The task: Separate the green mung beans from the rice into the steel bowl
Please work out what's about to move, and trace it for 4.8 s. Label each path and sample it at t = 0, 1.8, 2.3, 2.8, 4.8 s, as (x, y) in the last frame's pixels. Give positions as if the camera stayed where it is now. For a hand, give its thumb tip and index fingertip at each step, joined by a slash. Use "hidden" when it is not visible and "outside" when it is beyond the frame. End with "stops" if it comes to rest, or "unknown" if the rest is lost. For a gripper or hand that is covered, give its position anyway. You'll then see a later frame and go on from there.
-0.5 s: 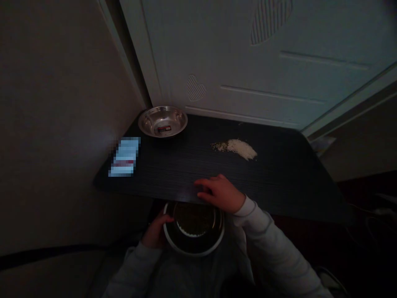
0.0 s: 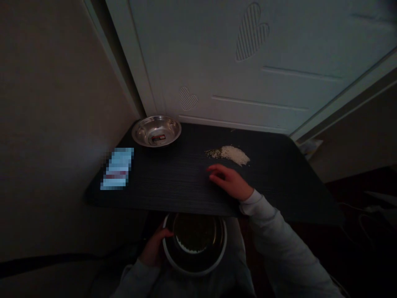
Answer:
clear plastic spoon: (207, 170) (216, 150) (213, 152) stops
left hand: (175, 232)/(179, 216) (183, 227)/(186, 218) (183, 228)/(187, 216) (182, 228)/(187, 219) (181, 228)/(184, 216)
right hand: (212, 177)/(207, 171) (222, 152)/(218, 148) (217, 156)/(215, 151) (216, 157)/(216, 153) (218, 160)/(216, 157)

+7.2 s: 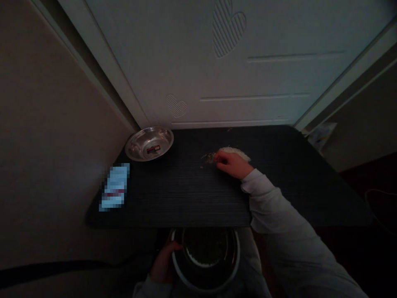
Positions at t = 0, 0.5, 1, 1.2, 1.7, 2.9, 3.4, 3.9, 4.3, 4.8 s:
steel bowl with mung beans: (206, 256) (207, 255) (206, 253) (208, 253) (212, 254) (208, 257) (221, 255) (222, 258) (222, 259) (222, 262)
clear plastic spoon: (210, 159) (206, 166) (202, 178) (202, 182) (200, 192) (190, 167) (185, 184) (196, 202) (202, 206) (212, 206)
left hand: (184, 246)/(188, 229) (184, 245)/(188, 225) (183, 244)/(187, 225) (184, 244)/(187, 224) (188, 244)/(191, 224) (183, 250)/(188, 230) (197, 243)/(204, 233) (198, 246)/(203, 237) stops
right hand: (218, 165)/(215, 163) (214, 173)/(212, 171) (211, 183)/(210, 180) (209, 189)/(209, 186) (209, 199)/(208, 195) (196, 166)/(197, 166) (191, 184)/(190, 183) (201, 201)/(200, 202) (208, 204)/(206, 204) (219, 208)/(217, 206)

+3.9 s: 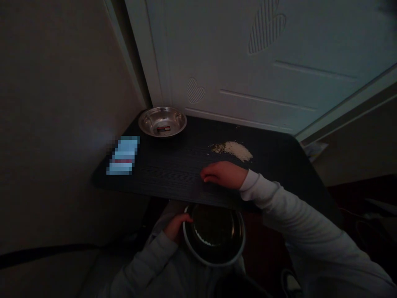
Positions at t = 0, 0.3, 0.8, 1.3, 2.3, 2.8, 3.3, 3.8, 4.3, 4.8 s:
steel bowl with mung beans: (214, 232) (213, 232) (213, 234) (217, 234) (217, 234) (216, 232) (206, 230) (204, 229) (201, 229) (200, 230)
clear plastic spoon: (199, 181) (204, 185) (213, 188) (216, 189) (241, 204) (235, 205) (225, 205) (219, 205) (213, 205) (215, 167)
left hand: (193, 220)/(199, 213) (192, 221)/(199, 214) (193, 221)/(200, 212) (197, 221)/(203, 214) (197, 222)/(202, 218) (195, 221)/(200, 215) (187, 220)/(192, 213) (185, 219)/(191, 212) (182, 219)/(188, 212) (181, 220)/(185, 215)
right hand: (205, 181)/(203, 182) (211, 184)/(208, 185) (220, 189)/(217, 188) (222, 190)/(219, 189) (244, 201)/(247, 204) (237, 202)/(240, 205) (228, 201)/(231, 203) (222, 201)/(224, 202) (216, 202)/(218, 202) (225, 169)/(223, 169)

